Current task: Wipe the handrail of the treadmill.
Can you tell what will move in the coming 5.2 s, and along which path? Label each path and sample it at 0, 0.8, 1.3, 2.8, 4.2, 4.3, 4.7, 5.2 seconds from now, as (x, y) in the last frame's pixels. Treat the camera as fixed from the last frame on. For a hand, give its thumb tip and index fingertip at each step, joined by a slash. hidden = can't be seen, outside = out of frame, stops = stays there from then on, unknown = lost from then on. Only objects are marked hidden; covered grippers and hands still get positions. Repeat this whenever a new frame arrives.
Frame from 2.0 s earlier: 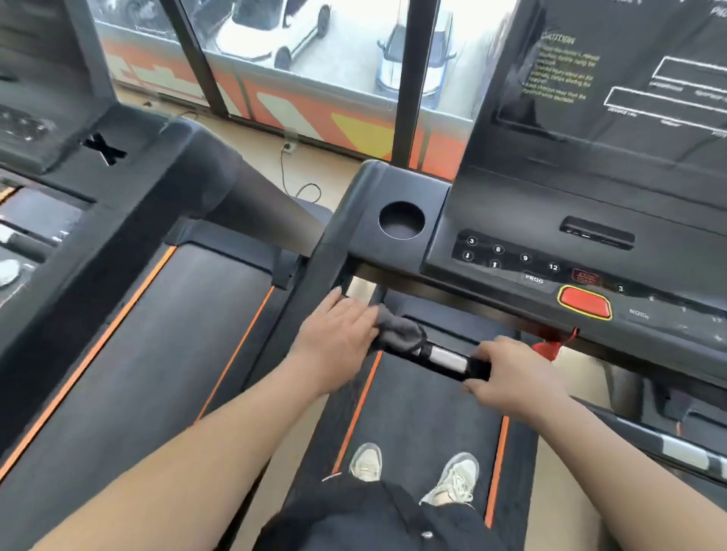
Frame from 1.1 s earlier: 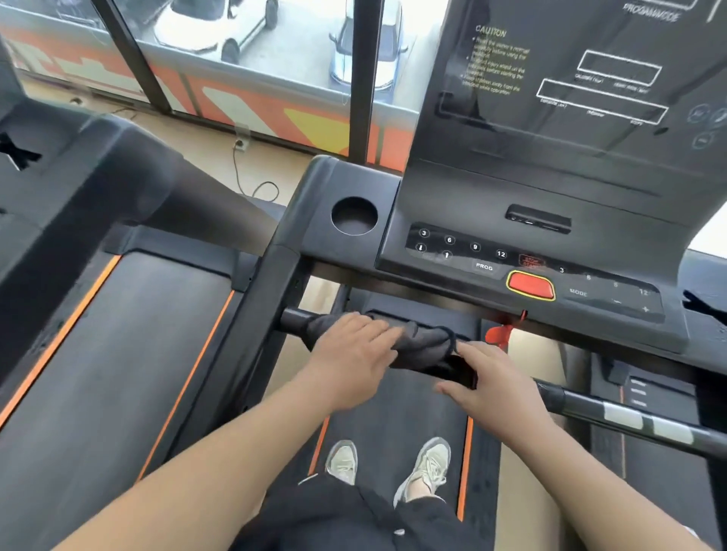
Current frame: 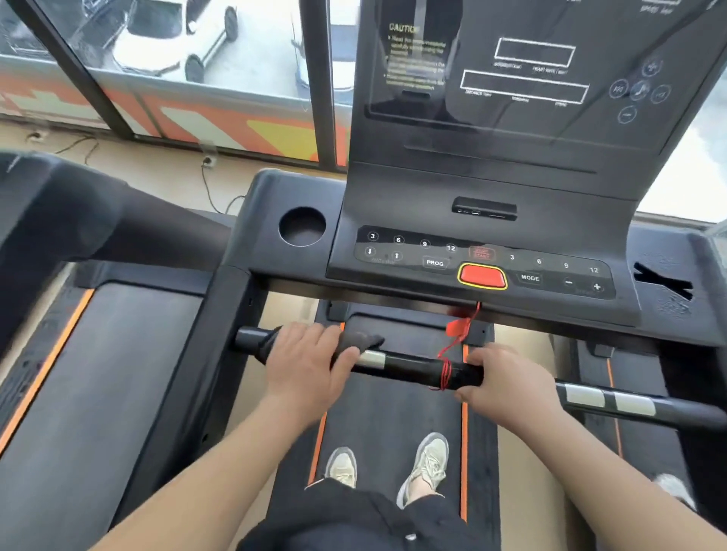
dark grey cleaning cloth: (341, 343) (377, 341) (400, 339) (397, 418) (297, 356) (291, 352) (349, 352) (372, 371)
left hand: (353, 348)/(332, 344) (298, 321)/(298, 322) (409, 362)/(397, 354) (374, 399)/(374, 436) unknown
right hand: (455, 391)/(469, 377) (391, 383)/(403, 349) (497, 414)/(510, 366) (446, 379)/(439, 358) (461, 388)/(452, 360) (474, 392)/(465, 347) (524, 398)/(520, 360) (526, 397)/(533, 379)

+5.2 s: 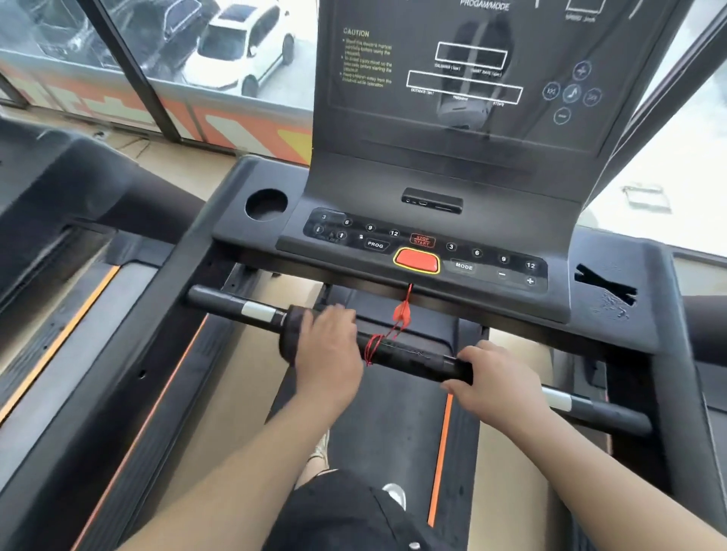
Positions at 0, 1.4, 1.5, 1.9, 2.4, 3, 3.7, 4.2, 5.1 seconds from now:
dark grey cleaning cloth: (298, 333) (431, 355) (437, 359) (429, 347) (427, 352) (403, 348) (378, 362) (429, 295) (404, 346)
left hand: (345, 332)/(354, 333) (433, 392)/(425, 356) (442, 360)/(429, 359) (448, 391)/(433, 361) (438, 381)/(439, 358) (387, 320)/(381, 351) (383, 315)/(376, 330) (420, 297)/(418, 320) (487, 343)/(477, 356)
right hand: (441, 377)/(456, 363) (461, 372)/(467, 371) (461, 374)/(470, 372) (469, 377)/(473, 372) (457, 381)/(471, 369) (446, 384)/(458, 354) (422, 372)/(435, 355) (448, 380)/(469, 357) (503, 403)/(518, 378)

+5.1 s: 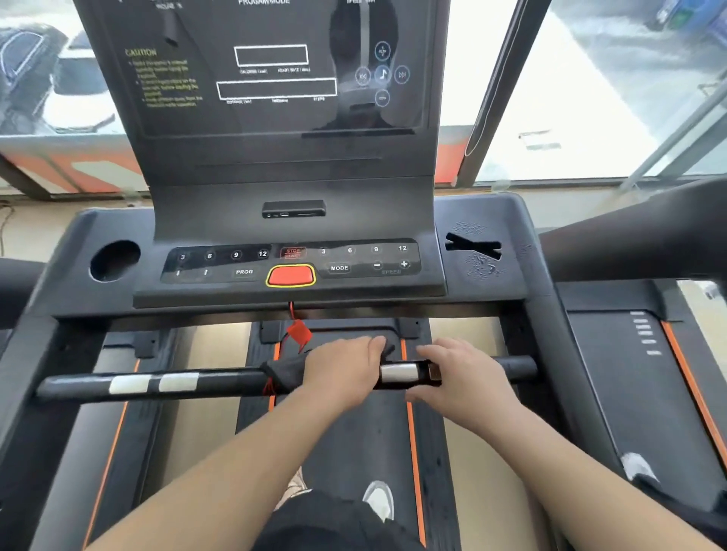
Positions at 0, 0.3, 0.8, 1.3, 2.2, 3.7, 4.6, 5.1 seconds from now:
dark grey cleaning cloth: (298, 368) (363, 363) (364, 373) (423, 360) (456, 353) (392, 373) (425, 411) (339, 372)
left hand: (377, 338)/(375, 352) (434, 370)/(424, 381) (429, 424)/(437, 383) (495, 398)/(496, 351) (506, 402)/(496, 354) (391, 392)/(403, 355) (409, 383)/(431, 378) (293, 353)/(308, 344)
right hand: (403, 393)/(416, 360) (443, 383)/(442, 366) (525, 374)/(544, 337) (549, 369)/(577, 361) (550, 367)/(578, 358) (539, 381)/(562, 350) (423, 373)/(390, 383) (353, 359)/(338, 366)

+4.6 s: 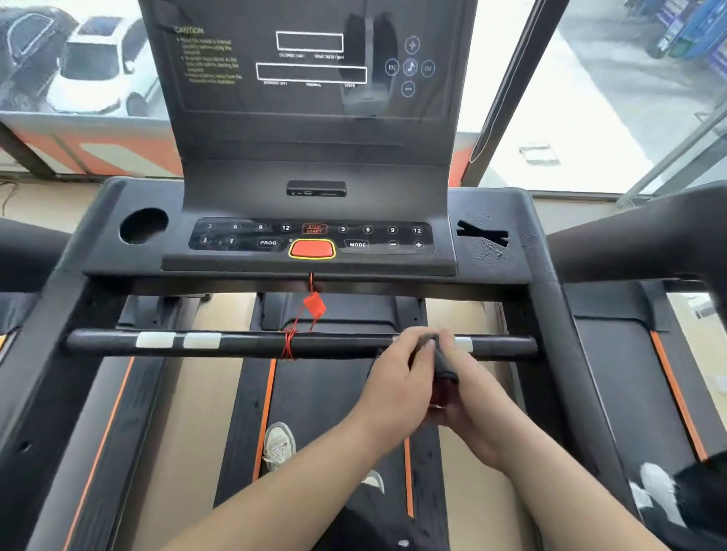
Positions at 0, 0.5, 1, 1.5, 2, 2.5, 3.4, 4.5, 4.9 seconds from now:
dark grey cleaning cloth: (438, 369) (360, 332) (313, 344) (400, 319) (500, 291) (475, 238) (479, 198) (498, 236) (475, 237)
left hand: (424, 344)/(445, 340) (314, 316)/(329, 309) (288, 308)/(306, 301) (389, 310)/(405, 302) (442, 278)/(454, 268) (441, 235)/(444, 223) (446, 220)/(446, 195) (444, 223)/(442, 204) (460, 232)/(463, 198)
right hand: (437, 335)/(406, 345) (374, 320)/(359, 326) (325, 311)/(336, 331) (402, 335)/(405, 337) (526, 257)/(516, 276) (475, 254)/(481, 234) (483, 185)/(487, 177) (511, 232)/(507, 226) (495, 226)/(487, 210)

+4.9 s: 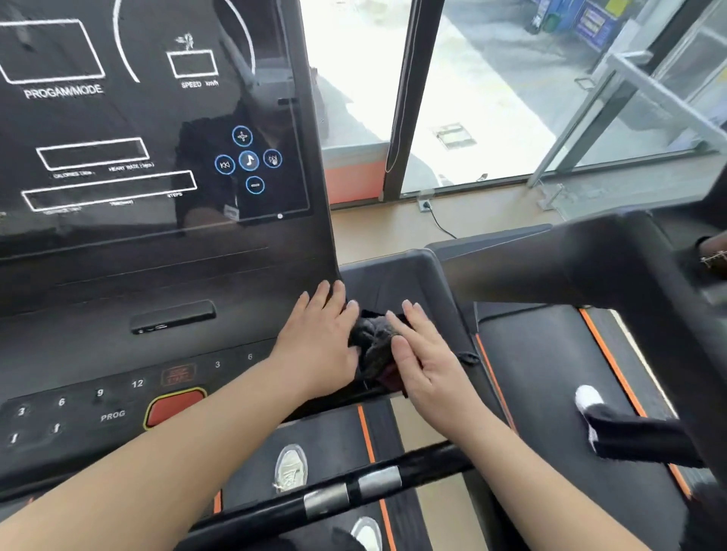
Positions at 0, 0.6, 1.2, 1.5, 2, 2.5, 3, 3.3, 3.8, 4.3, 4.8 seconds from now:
dark grey cleaning cloth: (377, 347) (427, 363) (406, 303) (421, 337) (446, 359) (507, 495) outside outside (519, 513) outside outside
left hand: (360, 340)/(358, 291) (457, 309)/(450, 290) (346, 329)/(350, 302) (371, 333)/(379, 305) (428, 410)/(436, 387) (448, 478)/(464, 458) (516, 545)/(560, 511) (582, 540)/(520, 435) outside outside outside
right hand: (395, 338)/(384, 312) (510, 313)/(508, 294) (406, 272)/(443, 249) (430, 322)/(444, 285) (451, 342)/(457, 305) (484, 440)/(493, 385) outside/(539, 484) outside outside outside outside

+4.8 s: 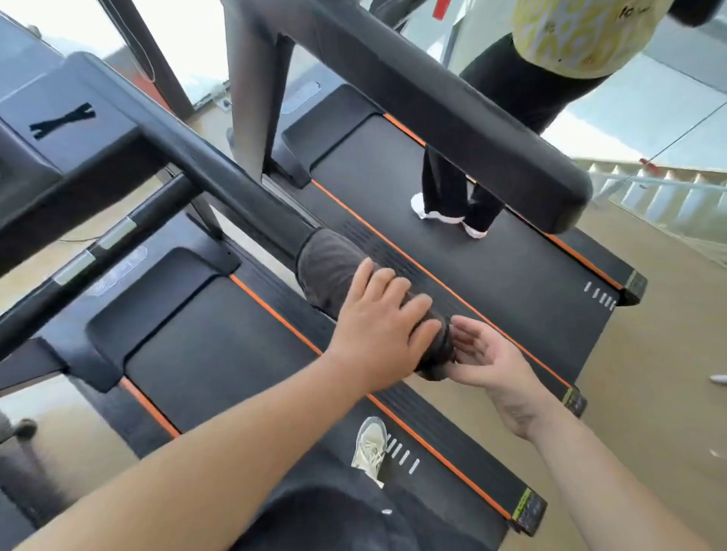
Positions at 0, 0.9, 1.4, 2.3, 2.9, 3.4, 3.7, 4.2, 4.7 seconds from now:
dark grey cleaning cloth: (346, 282) (396, 322) (268, 223) (287, 238) (288, 243) (274, 224) (249, 205) (315, 248) (396, 323)
left hand: (429, 320)/(415, 308) (382, 279)/(389, 282) (222, 232)/(227, 230) (238, 261)/(246, 255) (301, 279)/(287, 244) (288, 201)/(227, 197) (281, 198)/(229, 193) (367, 266)/(350, 242) (454, 358)/(450, 350)
right hand: (444, 379)/(449, 327) (402, 321)/(410, 297) (263, 187)/(291, 212) (293, 261)/(293, 219) (310, 260)/(292, 233) (355, 220)/(341, 220) (367, 229)/(353, 236) (421, 275)/(419, 291) (488, 325)/(475, 346)

